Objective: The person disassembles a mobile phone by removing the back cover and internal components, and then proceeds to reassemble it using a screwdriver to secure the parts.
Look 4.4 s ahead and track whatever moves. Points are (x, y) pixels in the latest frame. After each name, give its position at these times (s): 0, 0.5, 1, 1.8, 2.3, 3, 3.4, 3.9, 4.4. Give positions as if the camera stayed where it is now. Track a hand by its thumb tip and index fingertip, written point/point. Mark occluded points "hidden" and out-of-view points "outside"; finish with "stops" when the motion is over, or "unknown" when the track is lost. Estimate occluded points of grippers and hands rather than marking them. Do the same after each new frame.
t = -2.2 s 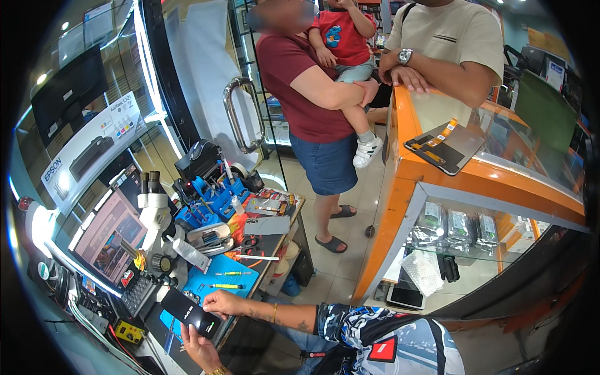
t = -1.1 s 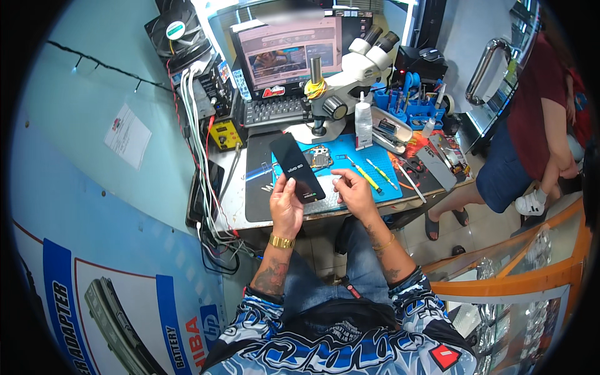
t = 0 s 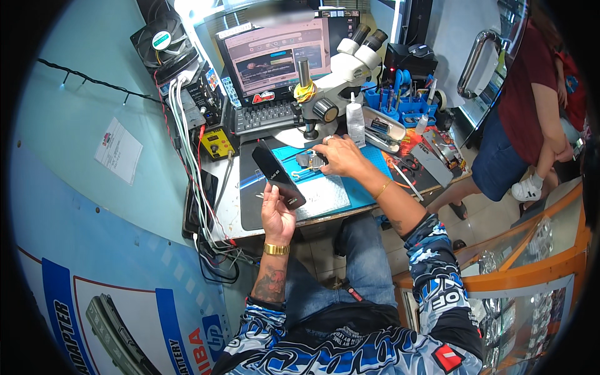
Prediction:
black smartphone with open back: (278, 176) (278, 175) (278, 175) (264, 174) (265, 181) (280, 174) (292, 178) (297, 207) (311, 238)
black motherboard cover plate: (310, 160) (308, 160) (314, 162) (348, 164) (328, 162) (311, 161) stops
left hand: (271, 187)/(272, 180) (271, 189)/(271, 181) (270, 188)/(270, 179) (259, 185)/(267, 179) (265, 188)/(265, 175) (273, 188)/(273, 180) (283, 190)/(290, 181) (290, 211)/(311, 196) (308, 248)/(328, 233)
right hand: (324, 169)/(316, 149) (320, 172)/(312, 146) (317, 155)/(317, 152) (392, 155)/(373, 121) (304, 166)/(309, 161) (320, 173)/(315, 146) (296, 209)/(303, 191) (320, 210)/(317, 202) (324, 226)/(324, 222)

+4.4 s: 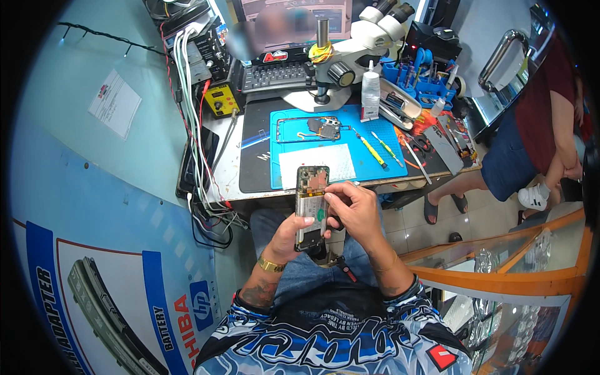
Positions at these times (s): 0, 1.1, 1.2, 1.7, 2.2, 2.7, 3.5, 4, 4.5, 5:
black smartphone with open back: (312, 207) (324, 215) (325, 215) (327, 179) (331, 182) (328, 196) (321, 187) (306, 175) (312, 161) (316, 161)
left hand: (308, 218)/(331, 204) (314, 224)/(346, 213) (322, 224)/(345, 215) (326, 198)/(334, 199) (332, 204)/(340, 197) (331, 210)/(339, 207) (319, 204)/(329, 190) (300, 177)/(312, 168) (306, 163)/(314, 147) (315, 169)/(321, 155)
right hand: (328, 196)/(328, 192) (344, 207)/(346, 203) (346, 204)/(347, 200) (340, 212)/(331, 192) (343, 210)/(335, 188) (346, 205)/(337, 183) (361, 198)/(355, 183) (363, 196)/(360, 186) (336, 136)/(336, 122) (329, 141)/(331, 122)

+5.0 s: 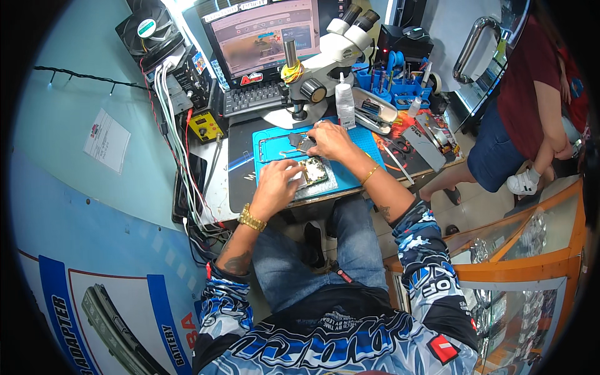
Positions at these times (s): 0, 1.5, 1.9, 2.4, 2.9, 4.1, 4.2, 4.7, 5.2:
black motherboard cover plate: (303, 142) (304, 144) (301, 147) (303, 145) (334, 150) (339, 153) stops
left hand: (298, 183)/(302, 169) (282, 160)/(285, 153) (278, 162)/(283, 154) (282, 161)/(279, 158) (283, 162)/(278, 160) (286, 172)/(289, 168) (286, 174)/(290, 169) (289, 179)/(292, 174) (290, 180)/(295, 174)
right hand: (310, 155)/(310, 136) (318, 156)/(302, 134) (315, 157)/(296, 135) (317, 142)/(308, 128) (348, 149)/(344, 139) (319, 180)/(316, 170) (320, 182)/(316, 172) (316, 188)/(313, 173) (311, 188)/(311, 175)

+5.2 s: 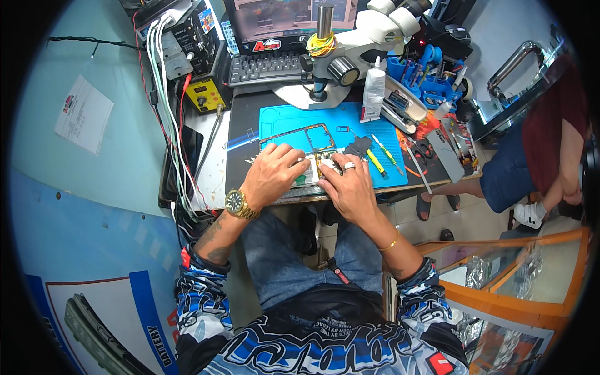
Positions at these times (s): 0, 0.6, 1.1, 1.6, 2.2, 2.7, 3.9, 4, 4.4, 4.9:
black motherboard cover plate: (358, 148) (358, 148) (358, 148) (358, 148) (358, 148) (355, 156) (363, 175) (359, 184) (337, 186) (337, 186)
left hand: (298, 169)/(305, 164) (305, 179)/(316, 163) (307, 183)/(316, 166) (305, 184)/(316, 167) (306, 182)/(316, 164) (311, 180)/(316, 161) (339, 198)/(334, 186) (344, 197)/(342, 186) (332, 200)/(331, 197) (342, 210)/(343, 204)
right hand: (321, 183)/(323, 167) (324, 189)/(328, 167) (324, 191)/(324, 170) (323, 193)/(324, 169) (329, 187)/(328, 161) (356, 171)/(353, 141) (374, 171)/(375, 152) (372, 180)/(373, 159) (354, 210)/(368, 187) (347, 214)/(353, 192)

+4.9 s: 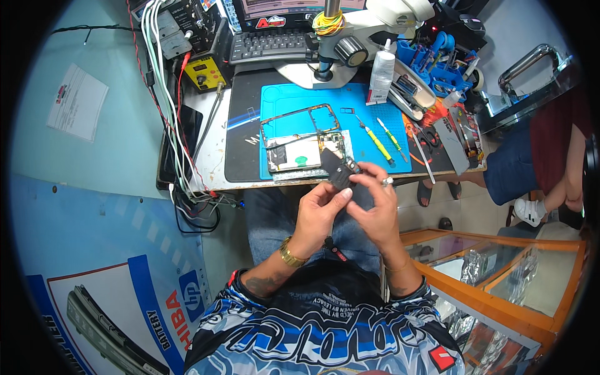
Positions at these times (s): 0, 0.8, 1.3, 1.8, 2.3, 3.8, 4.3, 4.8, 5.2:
black motherboard cover plate: (340, 170) (342, 143) (344, 138) (345, 140) (338, 144) (330, 148) stops
left hand: (345, 194)/(346, 188) (320, 177)/(323, 160) (319, 177)/(324, 160) (314, 176)/(323, 159) (316, 177)/(323, 160) (325, 178)/(327, 159) (332, 181)/(333, 159) (340, 181)/(336, 155) (344, 176)/(336, 152)
right hand: (350, 198)/(356, 176) (354, 169)/(356, 138) (359, 163)/(359, 129) (360, 165)/(359, 130) (358, 165)/(352, 129) (341, 162)/(338, 144) (340, 159)/(337, 147) (383, 133)/(381, 124) (392, 138)/(397, 133)

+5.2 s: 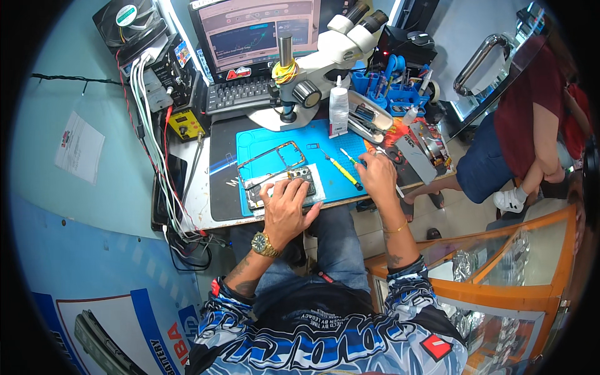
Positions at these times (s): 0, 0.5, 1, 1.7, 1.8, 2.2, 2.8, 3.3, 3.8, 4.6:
yellow-handled screwdriver: (344, 172) (340, 164) (335, 194) (330, 199) (331, 200) (332, 194) (340, 170) (321, 164) (317, 165) (307, 160)
left hand: (317, 205)/(307, 185) (314, 202)/(306, 187) (296, 198)/(292, 184) (292, 202)/(291, 198) (293, 205)/(291, 201) (294, 208)/(292, 206) (310, 209)/(298, 187) (320, 212)/(310, 186) (317, 212)/(311, 186) (305, 204)/(310, 186)
right hand: (358, 164)/(362, 159) (344, 171)/(349, 168) (340, 194)/(339, 190) (335, 201)/(334, 197) (335, 202)/(334, 197) (337, 199)/(336, 184) (339, 168)/(339, 150) (319, 163)/(316, 147) (316, 165)/(311, 153) (304, 161)/(308, 152)

